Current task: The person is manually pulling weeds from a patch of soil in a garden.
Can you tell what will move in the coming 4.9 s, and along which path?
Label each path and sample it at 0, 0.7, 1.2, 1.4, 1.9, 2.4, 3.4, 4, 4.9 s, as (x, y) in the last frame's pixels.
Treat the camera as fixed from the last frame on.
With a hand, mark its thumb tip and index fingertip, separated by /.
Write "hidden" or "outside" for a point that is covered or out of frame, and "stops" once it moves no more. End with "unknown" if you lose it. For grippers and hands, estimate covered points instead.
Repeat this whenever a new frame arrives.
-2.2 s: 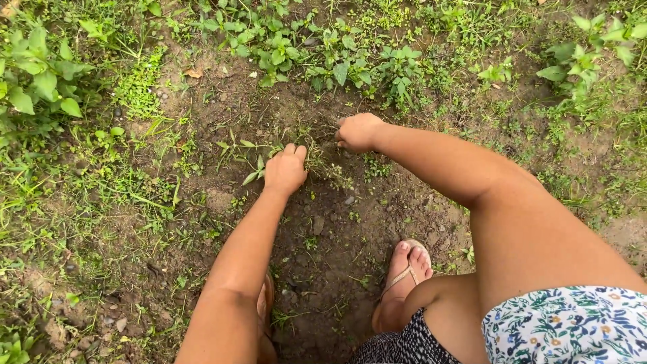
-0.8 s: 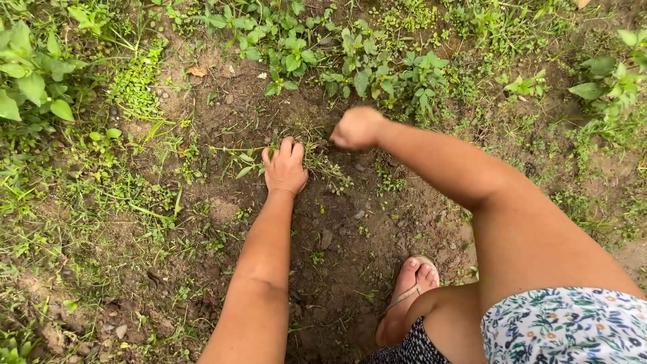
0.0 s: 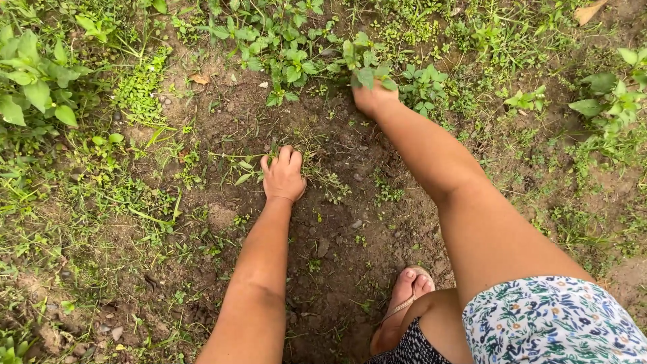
bunch of broad-leaved weeds: (364, 63) (360, 67) (360, 67) (360, 67) (366, 61) (377, 66) (370, 119) (371, 55) (349, 158)
right hand: (346, 109)/(346, 101) (338, 111)/(334, 103) (324, 130)/(340, 122) (318, 137)/(332, 141) (346, 77)/(346, 75) (385, 65)/(392, 75) (346, 133)/(352, 128) (354, 64)/(352, 43) (353, 173)/(363, 175)

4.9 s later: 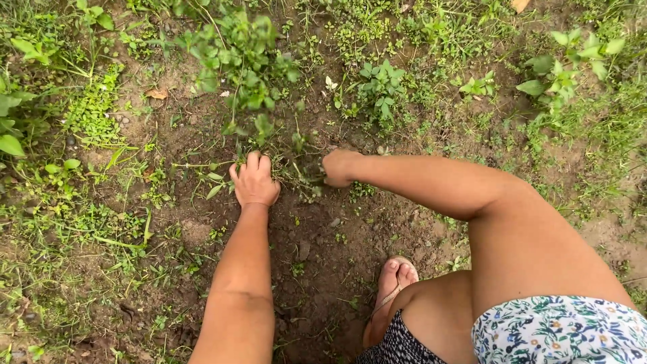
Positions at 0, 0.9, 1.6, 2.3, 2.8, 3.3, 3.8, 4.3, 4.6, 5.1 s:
bunch of broad-leaved weeds: (321, 165) (355, 143) (395, 111) (362, 166) (362, 128) (366, 116) (364, 191) (401, 144) (415, 139) (402, 159)
right hand: (328, 179)/(338, 179) (344, 160)/(351, 164) (388, 111)/(396, 115) (349, 198)/(358, 198) (336, 137)/(341, 134) (356, 122)/(363, 124) (358, 216)/(372, 214) (377, 149)/(377, 141) (402, 135)/(405, 124) (388, 160)/(393, 166)

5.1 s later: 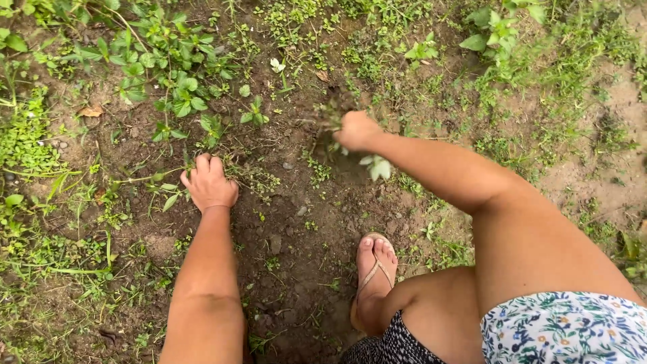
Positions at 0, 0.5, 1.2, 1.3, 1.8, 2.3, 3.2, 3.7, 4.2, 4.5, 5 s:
bunch of broad-leaved weeds: (352, 140) (368, 115) (389, 99) (385, 100) (331, 107) (337, 63) (311, 73) (316, 73) (282, 120) (290, 99) (308, 69)
left hand: (226, 185)/(221, 171) (225, 185)/(218, 171) (226, 185)/(220, 172) (226, 185)/(220, 172) (225, 187)/(219, 171) (233, 188)/(222, 174) (226, 191)/(222, 177) (238, 191)/(225, 176) (226, 188)/(223, 174) (226, 189)/(223, 175) (238, 190)/(226, 176)
right hand: (340, 143)/(347, 148) (355, 133)/(352, 133) (384, 95)/(385, 96) (378, 99)/(382, 108) (319, 110)/(314, 110) (337, 61)/(329, 62) (298, 73)/(292, 72) (299, 57)/(300, 57) (290, 126)/(289, 133) (287, 100)/(281, 107) (299, 59)/(294, 61)

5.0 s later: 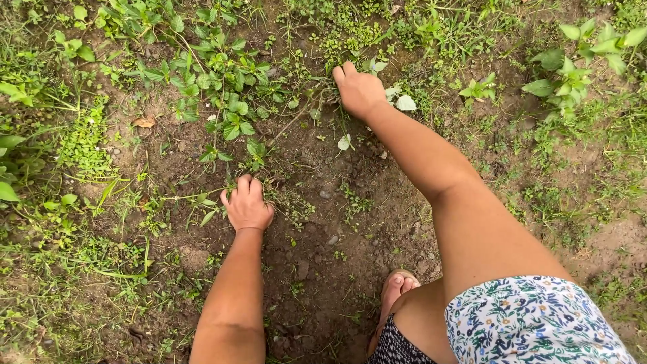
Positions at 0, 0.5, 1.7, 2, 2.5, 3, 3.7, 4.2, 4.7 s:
bunch of broad-leaved weeds: (356, 93) (346, 90) (366, 78) (348, 100) (380, 111) (413, 89) (381, 117) (418, 103) (382, 139)
right hand: (348, 82)/(342, 83) (358, 91)/(343, 86) (365, 78)/(356, 77) (343, 111)/(348, 115) (380, 107)/(379, 108) (419, 84)/(418, 85) (386, 116)/(384, 111) (420, 107)/(429, 110) (393, 147)/(392, 150)

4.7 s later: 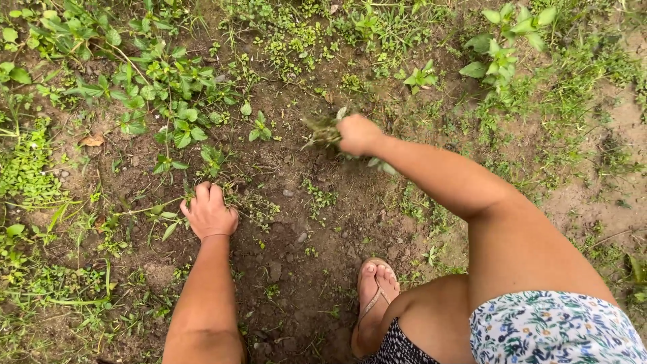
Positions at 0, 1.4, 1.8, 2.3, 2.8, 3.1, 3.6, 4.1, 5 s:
bunch of thin grassy weeds: (214, 203) (207, 202) (230, 139) (139, 78) outside outside outside outside hidden
bunch of broad-leaved weeds: (339, 133) (311, 156) (255, 116) (148, 80) outside outside outside outside hidden
left hand: (225, 208)/(218, 194) (226, 208)/(218, 195) (213, 161)/(226, 151) (162, 110)/(92, 76) outside outside outside outside outside
right hand: (349, 140)/(349, 143) (322, 151)/(324, 155) (242, 92)/(256, 88) (159, 93)/(166, 109) outside outside outside outside outside

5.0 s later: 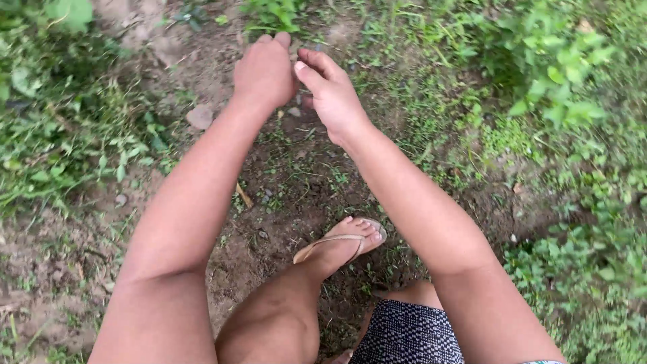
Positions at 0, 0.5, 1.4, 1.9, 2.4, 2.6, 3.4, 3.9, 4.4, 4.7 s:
sprawling leafy weed with long stem: hidden hidden (564, 213) (528, 221) (524, 230) (519, 232) (525, 217) (483, 263) (445, 284) (486, 223)
left hand: (294, 69)/(286, 55) (536, 195)/(536, 194) (513, 261)/(546, 245) (515, 247)/(505, 238) (504, 254)/(495, 247) (500, 255)/(491, 249) (509, 249)/(497, 239) (517, 276)/(491, 259) (465, 283)/(455, 273) (509, 244)/(491, 222)
right hand: (299, 66)/(298, 51) (574, 195)/(570, 190) (478, 291)/(517, 326) (466, 285)/(500, 311) (467, 287)/(499, 311) (467, 287)/(498, 311) (467, 287)/(498, 310) (464, 287)/(495, 310) (459, 285)/(493, 308) (470, 289)/(501, 311)

